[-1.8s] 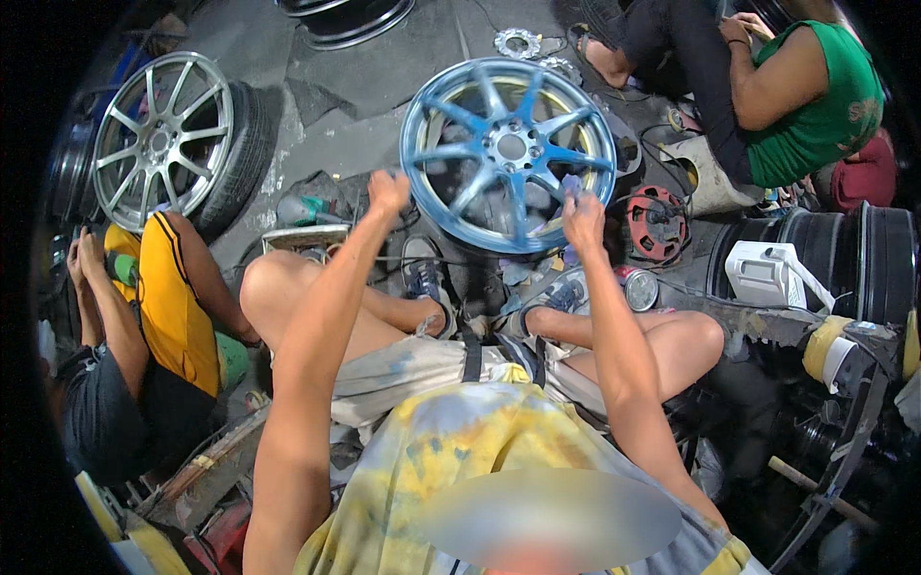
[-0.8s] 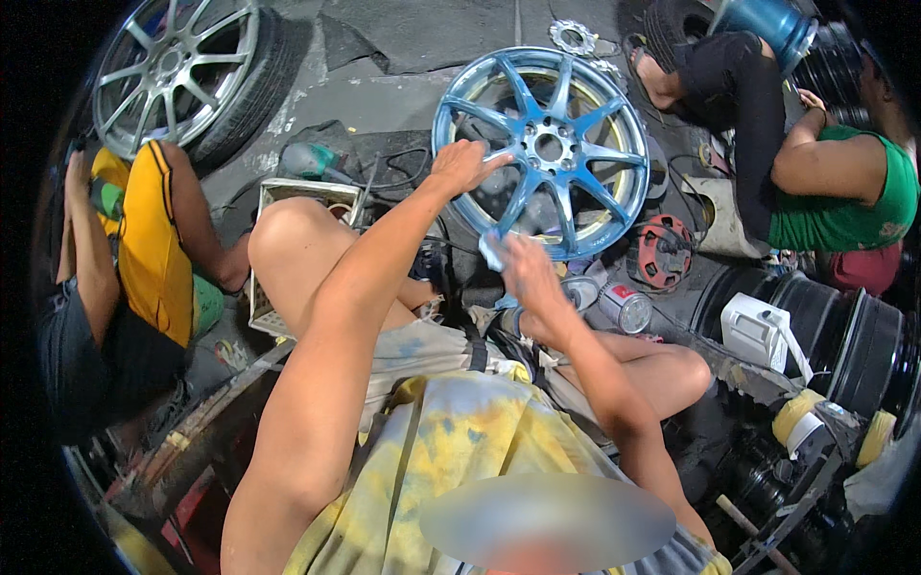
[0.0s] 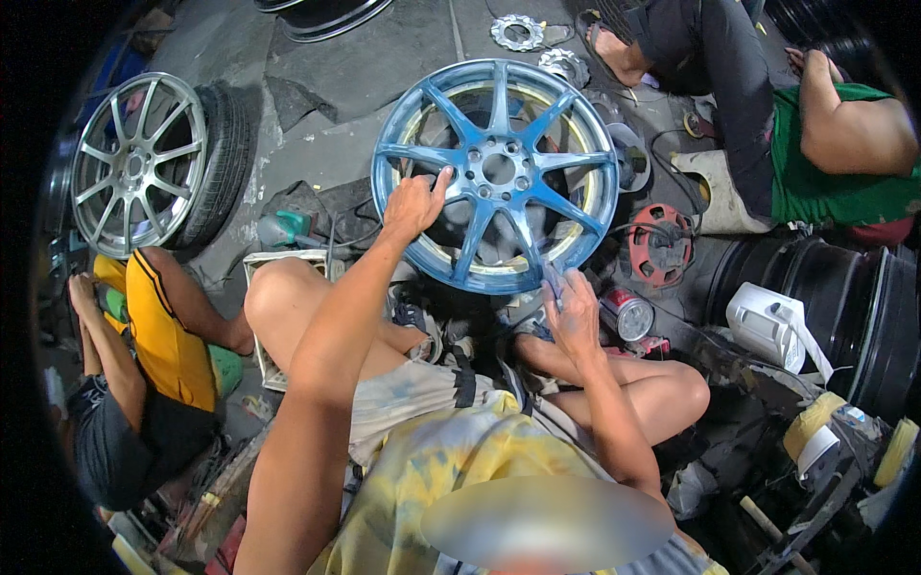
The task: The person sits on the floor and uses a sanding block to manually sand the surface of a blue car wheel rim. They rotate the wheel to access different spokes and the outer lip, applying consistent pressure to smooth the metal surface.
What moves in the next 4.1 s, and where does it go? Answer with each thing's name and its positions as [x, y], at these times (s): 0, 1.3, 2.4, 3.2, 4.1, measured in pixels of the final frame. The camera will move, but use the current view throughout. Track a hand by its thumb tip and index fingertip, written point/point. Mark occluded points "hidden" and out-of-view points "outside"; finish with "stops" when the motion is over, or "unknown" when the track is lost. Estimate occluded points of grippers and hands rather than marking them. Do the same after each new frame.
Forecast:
blue alloy wheel rim: [497, 172] [504, 173] [494, 170] [498, 168] [484, 116]
purple sandpaper piece: [554, 279] [572, 272] [578, 185] [599, 245] [620, 102]
left hand: [449, 171]/[430, 193] [484, 302]/[483, 268] [455, 203]/[441, 183] [500, 282]/[496, 254] [422, 112]/[371, 73]
right hand: [548, 287]/[549, 269] [567, 281]/[573, 270] [569, 193]/[571, 200] [590, 238]/[584, 254] [616, 114]/[615, 95]

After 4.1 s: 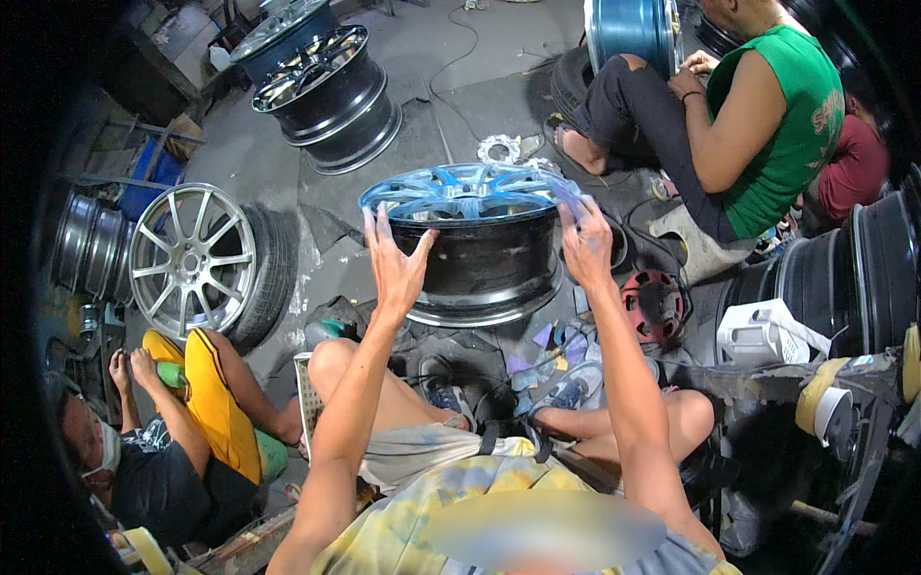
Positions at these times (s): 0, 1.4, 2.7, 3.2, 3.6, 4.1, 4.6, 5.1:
blue alloy wheel rim: [472, 230] [474, 241] [486, 264] [483, 264] [481, 266] [479, 268] [474, 267] [470, 271]
purple sandpaper piece: [567, 196] [519, 300] [503, 335] [509, 309] [497, 332] [500, 306] [502, 273] [505, 277]
left hand: [429, 233]/[390, 206] [403, 276]/[393, 291] [510, 172]/[492, 159] [505, 170]/[486, 160] [500, 171]/[482, 163] [496, 173]/[477, 161] [472, 178]/[457, 169] [474, 186]/[458, 172]
right hand: [565, 206]/[563, 192] [512, 299]/[513, 322] [518, 344]/[495, 321] [516, 328]/[496, 302] [504, 339]/[487, 318] [514, 317]/[499, 299] [512, 285]/[500, 268] [499, 283]/[492, 272]

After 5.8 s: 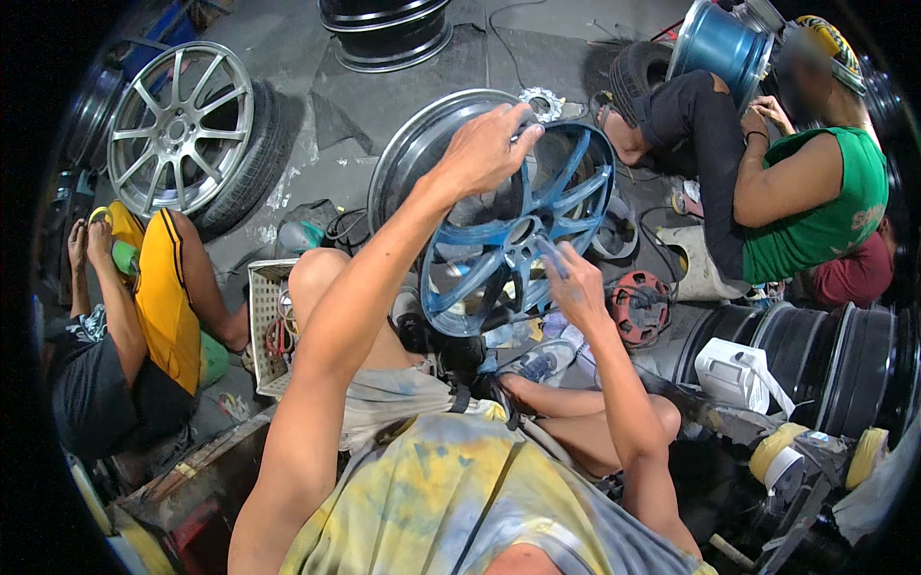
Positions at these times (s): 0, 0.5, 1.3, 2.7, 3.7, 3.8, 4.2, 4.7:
purple sandpaper piece: [551, 256] [538, 251] [539, 250] [492, 252] [514, 272] [487, 265] [517, 259] [594, 248]
left hand: [541, 134]/[523, 112] [530, 119]/[514, 100] [524, 117]/[510, 109] [537, 136]/[517, 123] [536, 133]/[515, 121] [537, 132]/[516, 122] [537, 133]/[519, 124] [532, 141]/[509, 109]
right hand: [540, 259]/[537, 242] [536, 262]/[530, 233] [532, 254]/[528, 229] [476, 262]/[482, 257] [494, 269]/[495, 255] [481, 272]/[482, 254] [492, 265]/[495, 253] [585, 250]/[588, 237]

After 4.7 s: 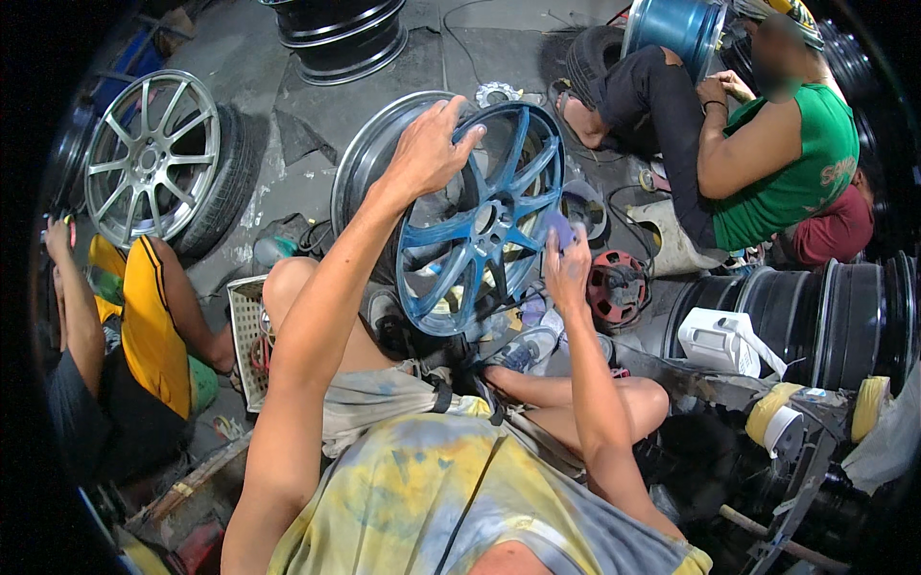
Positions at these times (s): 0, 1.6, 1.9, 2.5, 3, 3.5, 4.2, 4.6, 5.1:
purple sandpaper piece: [558, 230] [556, 196] [545, 188] [534, 203] [530, 212] [531, 229] [529, 225] [523, 252] [518, 261]
left hand: [481, 130]/[458, 103] [487, 141]/[475, 112] [488, 141]/[476, 113] [476, 145]/[471, 119] [482, 147]/[474, 119] [482, 148]/[474, 116] [478, 152]/[472, 122] [474, 159]/[462, 145] [455, 167]/[437, 155]
right hand: [550, 232]/[552, 219] [548, 202]/[549, 197] [545, 200]/[544, 187] [531, 214]/[531, 211] [530, 220]/[534, 223] [535, 240]/[533, 225] [535, 244]/[539, 246] [524, 269]/[534, 265] [513, 278]/[520, 270]

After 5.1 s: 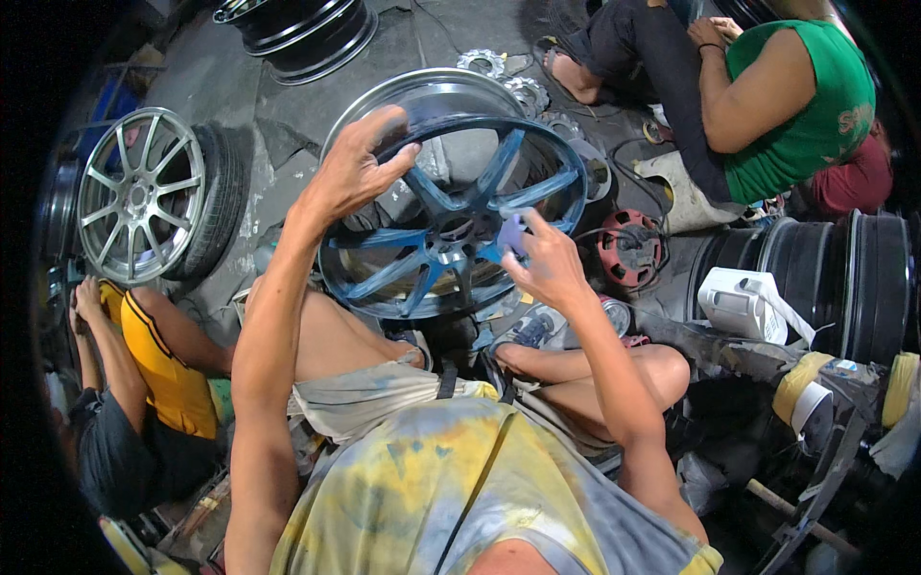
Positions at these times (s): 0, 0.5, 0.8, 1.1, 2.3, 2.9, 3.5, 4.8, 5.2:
purple sandpaper piece: [512, 234] [545, 233] [558, 238] [535, 210] [526, 194] [542, 185] [529, 184] [525, 186] [522, 181]
left hand: [419, 146]/[400, 137] [447, 121]/[426, 115] [447, 117]/[429, 112] [453, 113]/[435, 107] [464, 112]/[454, 90] [463, 105]/[454, 84] [464, 104]/[451, 83] [467, 98]/[453, 77] [465, 99]/[454, 76]
right hand: [509, 253]/[516, 244] [541, 240]/[539, 225] [550, 241]/[552, 234] [528, 212]/[533, 197] [530, 202]/[527, 195] [533, 193]/[539, 178] [518, 189]/[529, 202] [515, 189]/[519, 185] [515, 190]/[521, 192]

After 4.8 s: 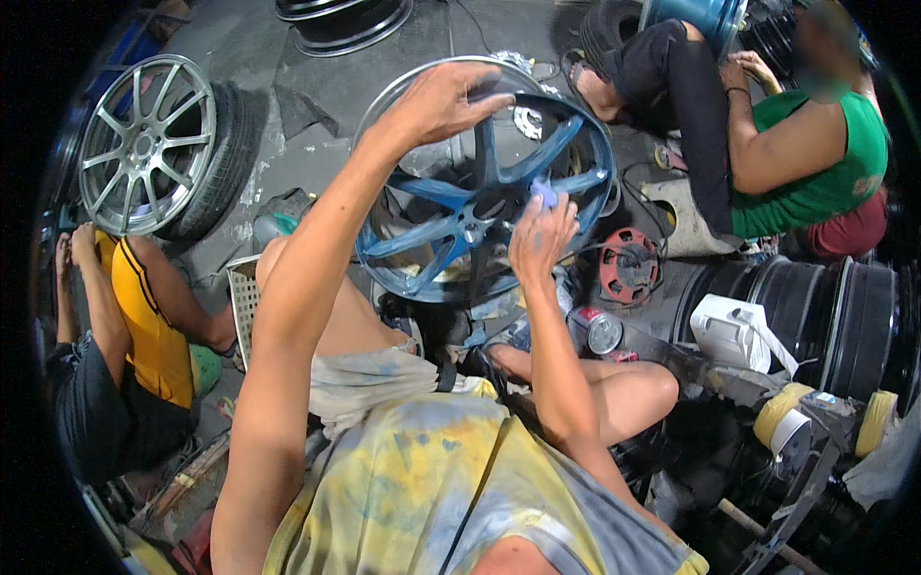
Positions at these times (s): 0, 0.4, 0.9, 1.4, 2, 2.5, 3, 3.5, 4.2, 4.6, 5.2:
blue alloy wheel rim: [482, 193] [482, 191] [481, 192] [481, 192] [479, 193] [481, 194] [480, 195] [478, 190] [474, 182] stops
purple sandpaper piece: [543, 193] [540, 188] [541, 196] [545, 194] [515, 183] [515, 175] [515, 178] [532, 207] [478, 172] [484, 173] [486, 178]
left hand: [509, 99]/[496, 76] [506, 99]/[496, 75] [508, 100]/[496, 80] [507, 99]/[496, 78] [508, 102]/[497, 81] [509, 102]/[499, 77] [509, 103]/[498, 80] [503, 84]/[482, 74] [507, 64]/[494, 68] [506, 63]/[496, 68] [501, 58]/[490, 67]
right hand: [534, 194]/[536, 191] [534, 195]/[538, 198] [532, 199]/[536, 202] [542, 199]/[537, 200] [507, 189]/[502, 208] [507, 187]/[510, 205] [507, 189]/[509, 206] [527, 216]/[514, 218] [471, 183]/[477, 176] [479, 183]/[481, 166] [475, 186]/[487, 185]

